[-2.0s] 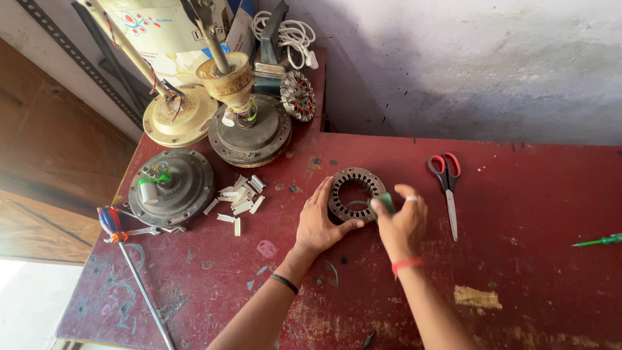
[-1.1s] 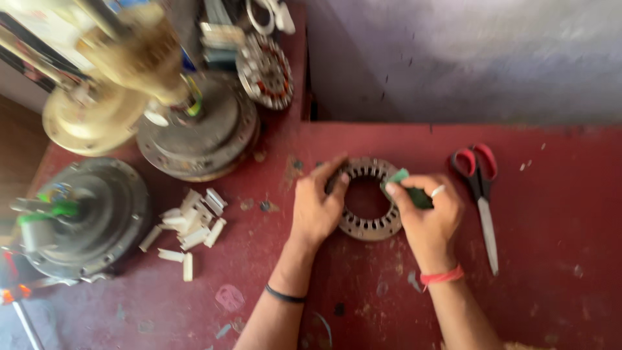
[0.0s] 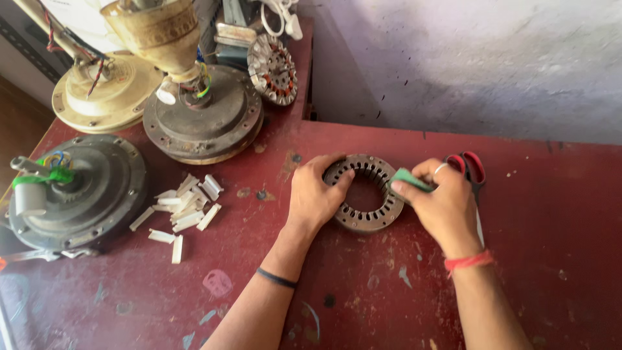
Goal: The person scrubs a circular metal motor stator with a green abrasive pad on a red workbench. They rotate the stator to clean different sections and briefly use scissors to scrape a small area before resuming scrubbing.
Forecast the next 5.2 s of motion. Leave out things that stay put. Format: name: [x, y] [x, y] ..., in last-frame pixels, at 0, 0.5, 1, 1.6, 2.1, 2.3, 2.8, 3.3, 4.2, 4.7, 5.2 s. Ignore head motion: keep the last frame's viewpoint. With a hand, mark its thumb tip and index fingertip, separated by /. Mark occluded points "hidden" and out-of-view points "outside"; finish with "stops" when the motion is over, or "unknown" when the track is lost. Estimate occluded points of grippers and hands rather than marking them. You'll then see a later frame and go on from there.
green abrasive pad: [411, 182] [407, 193] [394, 209] [396, 204] [396, 195] [402, 188] [398, 203] [389, 211] [384, 215] [395, 207] [399, 209]
left hand: [349, 174]/[341, 156] [344, 181]/[339, 162] [341, 184]/[342, 160] [341, 185]/[340, 161] [342, 186]/[340, 162] [341, 184]/[339, 162] [343, 184]/[341, 161] [342, 185]/[340, 162] [346, 185]/[341, 162] [351, 181]/[343, 163] [351, 180]/[343, 163]
right hand: [395, 187]/[409, 183] [393, 195]/[411, 198] [384, 205]/[410, 205] [388, 207]/[414, 209] [386, 198]/[409, 205] [387, 199]/[413, 201] [383, 210]/[407, 191] [378, 217]/[405, 188] [367, 240]/[364, 221] [362, 230]/[367, 225] [372, 223]/[372, 218]

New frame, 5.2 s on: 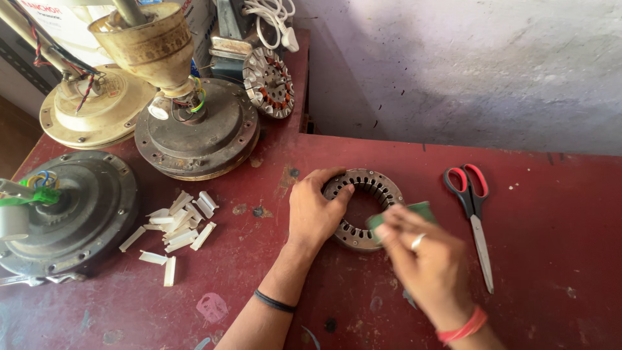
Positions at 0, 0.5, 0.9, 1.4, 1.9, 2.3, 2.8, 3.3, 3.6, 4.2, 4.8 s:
green abrasive pad: [401, 218] [382, 235] [398, 218] [394, 219] [376, 236] [392, 213] [391, 206] [394, 214] [397, 210] [400, 208] [391, 234]
left hand: [350, 187]/[342, 169] [351, 187]/[343, 169] [349, 186]/[342, 168] [350, 186]/[342, 168] [349, 185]/[342, 168] [349, 186]/[342, 167] [350, 186]/[343, 168] [351, 186]/[344, 167] [350, 186]/[342, 168] [351, 186]/[344, 169] [323, 168]/[324, 154]
right hand: [373, 233]/[374, 227] [361, 248]/[366, 237] [386, 227]/[392, 221] [376, 228]/[376, 225] [369, 233]/[380, 214] [376, 227]/[387, 210] [374, 221]/[380, 211] [377, 228]/[377, 223] [375, 221]/[376, 215] [387, 217]/[390, 213] [377, 236]/[379, 230]

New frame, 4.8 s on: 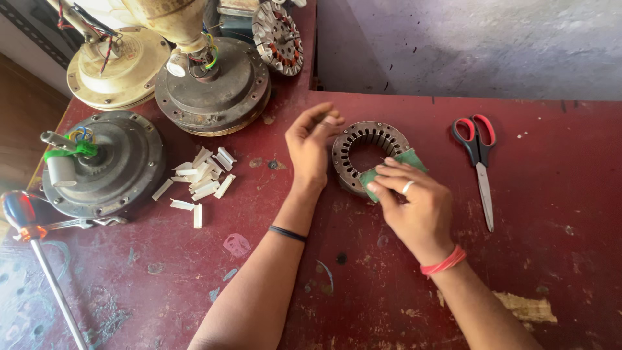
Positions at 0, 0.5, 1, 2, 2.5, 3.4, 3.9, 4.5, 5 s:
slotted metal stator ring: [371, 158] [371, 158] [371, 158] [365, 154] [363, 153] [359, 152] [357, 155] [367, 134] [374, 131]
green abrasive pad: [395, 172] [409, 159] [406, 152] [399, 139] [405, 144] [400, 164] [392, 159] [399, 138] [407, 138]
left hand: [330, 115]/[331, 102] [289, 105]/[308, 95] [324, 114]/[331, 103] [344, 153]/[335, 125] [351, 137]/[347, 103] [345, 137]/[342, 115] [343, 137]/[342, 117] [345, 127]/[343, 106] [350, 127]/[347, 101]
right hand: [381, 175]/[383, 169] [394, 164]/[393, 161] [390, 162]/[392, 158] [391, 151]/[398, 137] [387, 156]/[389, 151] [358, 175]/[375, 162] [383, 163]/[384, 156] [395, 138]/[397, 134] [393, 139]/[402, 134]

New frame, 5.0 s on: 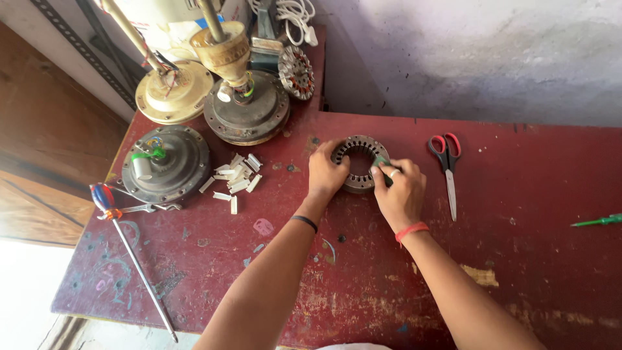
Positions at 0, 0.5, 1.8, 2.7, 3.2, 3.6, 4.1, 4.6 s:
slotted metal stator ring: [360, 162] [356, 168] [352, 191] stops
green abrasive pad: [384, 168] [382, 164] [380, 202] [381, 181] [380, 192] [381, 196] [384, 176] [381, 193]
left hand: [345, 157]/[344, 139] [341, 163]/[339, 146] [336, 187]/[336, 167] stops
right hand: [374, 168]/[381, 165] [370, 169]/[381, 164] [369, 197]/[377, 193] [370, 191]/[386, 172] [368, 188]/[385, 171] [368, 186]/[386, 171] [371, 188]/[385, 174] [371, 189]/[380, 174]

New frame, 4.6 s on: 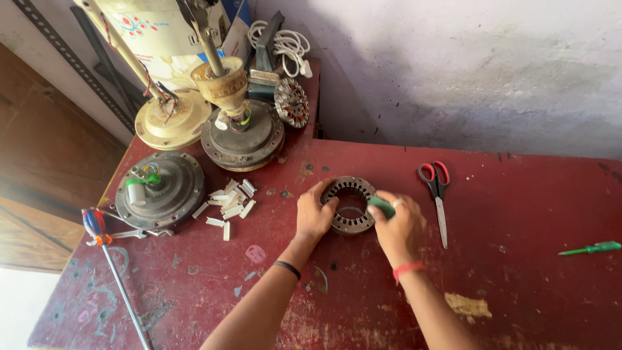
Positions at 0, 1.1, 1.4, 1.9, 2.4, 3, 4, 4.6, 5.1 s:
green abrasive pad: [381, 206] [382, 200] [383, 212] [379, 200] [381, 214] [378, 197] [386, 213] [374, 186] [370, 185]
left hand: [334, 199]/[331, 178] [338, 207]/[316, 176] [330, 203]/[332, 167] [335, 201]/[337, 179] [336, 203]/[336, 180] [337, 204]/[336, 184] stops
right hand: [370, 202]/[379, 187] [371, 198]/[381, 189] [371, 210]/[377, 204] [370, 207]/[375, 206] [371, 205]/[377, 203] [372, 205]/[381, 200] [371, 206]/[387, 196] [364, 193]/[383, 184] [362, 196]/[383, 184]

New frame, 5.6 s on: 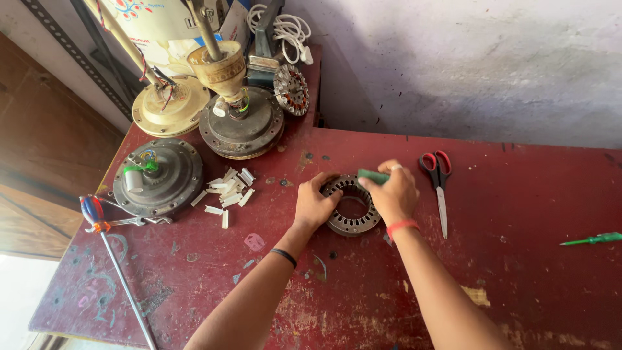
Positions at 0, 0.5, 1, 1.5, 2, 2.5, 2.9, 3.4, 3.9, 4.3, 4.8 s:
green abrasive pad: [373, 177] [378, 191] [383, 216] [376, 215] [375, 209] [392, 236] [400, 244] stops
red and black scissors: [439, 188] [439, 188] [439, 188] [439, 188] [439, 188] [439, 188] [437, 189] [435, 251] [387, 266] [399, 260] [400, 269]
right hand: [364, 187]/[383, 178] [367, 193]/[384, 187] [370, 208]/[389, 203] [359, 212]/[387, 195] [361, 207]/[385, 191] [416, 228]/[426, 219] [436, 213]/[446, 203] [393, 228]/[394, 225] [368, 236]/[368, 228] [375, 233]/[377, 229] [379, 230]/[379, 226]

